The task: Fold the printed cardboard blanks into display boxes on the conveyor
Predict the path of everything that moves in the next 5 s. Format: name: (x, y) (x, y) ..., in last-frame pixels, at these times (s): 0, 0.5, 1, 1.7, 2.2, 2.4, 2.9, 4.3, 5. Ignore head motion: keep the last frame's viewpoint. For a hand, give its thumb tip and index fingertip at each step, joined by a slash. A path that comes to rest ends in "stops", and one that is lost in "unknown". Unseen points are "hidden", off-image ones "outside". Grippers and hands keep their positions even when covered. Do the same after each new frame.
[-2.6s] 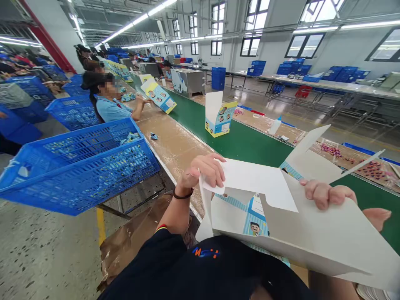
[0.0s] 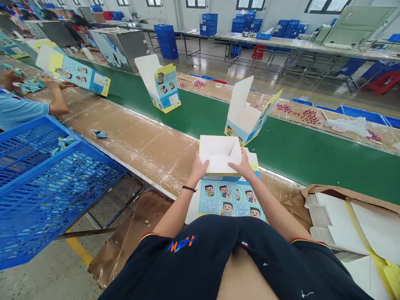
blue and yellow printed cardboard box: (221, 163) (222, 166) (259, 153) (315, 146) (310, 132) (302, 127) (292, 131) stops
blue and yellow printed cardboard box: (251, 193) (251, 193) (251, 193) (251, 193) (251, 193) (251, 193) (225, 184) hidden (208, 220)
left hand: (208, 160)/(201, 148) (205, 165)/(202, 155) (190, 166)/(190, 152) (208, 188)/(208, 186) (206, 191)/(208, 188) (206, 191)/(208, 187) (195, 174)/(193, 173) (157, 116)/(153, 110) (157, 139)/(198, 145)
right hand: (225, 162)/(237, 145) (230, 163)/(228, 165) (286, 152)/(288, 146) (299, 147)/(305, 148) (264, 139)/(266, 130) (258, 140)/(260, 133) (249, 166)/(253, 167) (253, 173)/(263, 155) (255, 190)/(286, 140)

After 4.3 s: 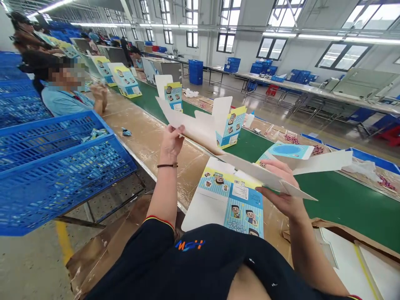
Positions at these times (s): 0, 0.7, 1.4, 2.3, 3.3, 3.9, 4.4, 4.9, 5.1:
blue and yellow printed cardboard box: (228, 157) (227, 185) (229, 196) (231, 192) (229, 190) (229, 190) (223, 194) (260, 181) (273, 176)
left hand: (184, 125)/(180, 120) (186, 140)/(213, 153) (174, 147)/(186, 167) (228, 161)/(205, 168) (212, 177)/(217, 168) (219, 197)/(220, 177) (207, 181)/(209, 176) (200, 180)/(198, 171) (189, 176)/(186, 170)
right hand: (257, 186)/(267, 168) (257, 198)/(288, 162) (310, 208)/(258, 191) (229, 180)/(233, 186) (243, 188)/(236, 182) (249, 189)/(241, 178) (238, 196)/(228, 201) unknown

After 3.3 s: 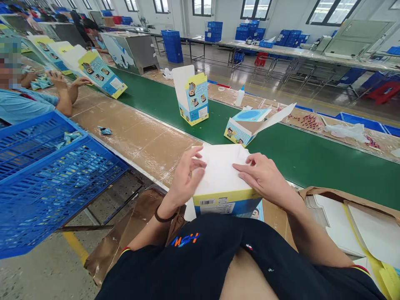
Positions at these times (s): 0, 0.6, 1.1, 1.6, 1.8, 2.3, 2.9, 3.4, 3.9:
blue and yellow printed cardboard box: (224, 179) (225, 178) (220, 181) (255, 161) (268, 154) (291, 141) (298, 146) (292, 144) (292, 144)
blue and yellow printed cardboard box: (255, 212) (255, 212) (255, 212) (255, 212) (255, 212) (255, 212) (255, 212) (227, 183) (228, 181)
left hand: (204, 168)/(209, 157) (215, 186)/(214, 165) (201, 170)/(204, 164) (195, 170)/(191, 161) (183, 168)/(179, 162) (195, 176)/(192, 173) (191, 176)/(187, 174) (200, 174)/(196, 174) (202, 172)/(198, 172)
right hand: (239, 173)/(231, 167) (245, 172)/(236, 162) (235, 179)/(226, 184) unknown

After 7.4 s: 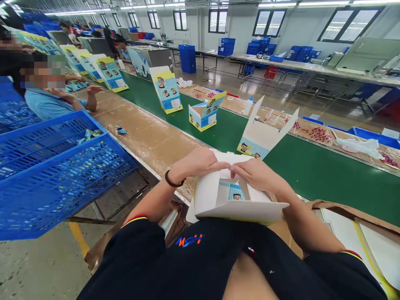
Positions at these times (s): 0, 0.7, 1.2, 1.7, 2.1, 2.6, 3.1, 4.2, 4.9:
blue and yellow printed cardboard box: (233, 190) (217, 178) (214, 180) (217, 185) (218, 183) (218, 187) (233, 173) (342, 164) (324, 163)
blue and yellow printed cardboard box: (233, 192) (233, 192) (233, 192) (233, 192) (233, 192) (233, 192) (233, 192) (233, 192) (243, 180)
left hand: (229, 161)/(202, 167) (211, 185)/(199, 195) (217, 172)/(197, 177) (204, 181)/(209, 182) (204, 201)/(207, 203) (202, 191)/(198, 176) (183, 167)/(183, 158) (211, 195)/(207, 192) (210, 175)/(206, 175)
right hand: (228, 163)/(233, 178) (232, 192)/(230, 192) (232, 225)/(216, 221) (224, 202)/(221, 192) (222, 203)/(218, 203) (239, 193)/(234, 185) (245, 175)/(244, 173) (312, 166)/(309, 164) (270, 169)/(270, 176)

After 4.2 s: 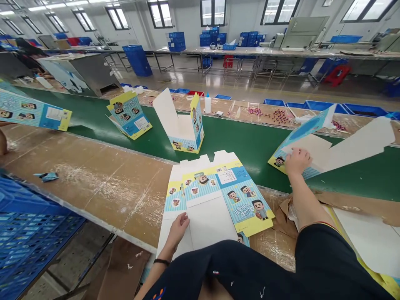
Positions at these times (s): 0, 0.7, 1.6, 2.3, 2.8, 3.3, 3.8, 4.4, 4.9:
blue and yellow printed cardboard box: (303, 152) (285, 163) stops
blue and yellow printed cardboard box: (216, 204) (212, 199) (153, 217) (131, 260) (133, 288) (147, 259) (131, 276) (178, 242) (183, 230)
left hand: (189, 218)/(186, 214) (176, 202)/(174, 200) (68, 204)/(73, 192) (100, 204)/(124, 191) (40, 247)/(67, 209) (104, 217)/(106, 194) outside/(58, 254) (151, 195)/(153, 218) unknown
right hand: (280, 153)/(277, 152) (243, 169)/(245, 175) (191, 262)/(180, 223) (214, 265)/(192, 197) (236, 260)/(216, 233) (221, 229)/(222, 216) (224, 215)/(220, 211) (175, 203)/(194, 205) (179, 208)/(195, 208)

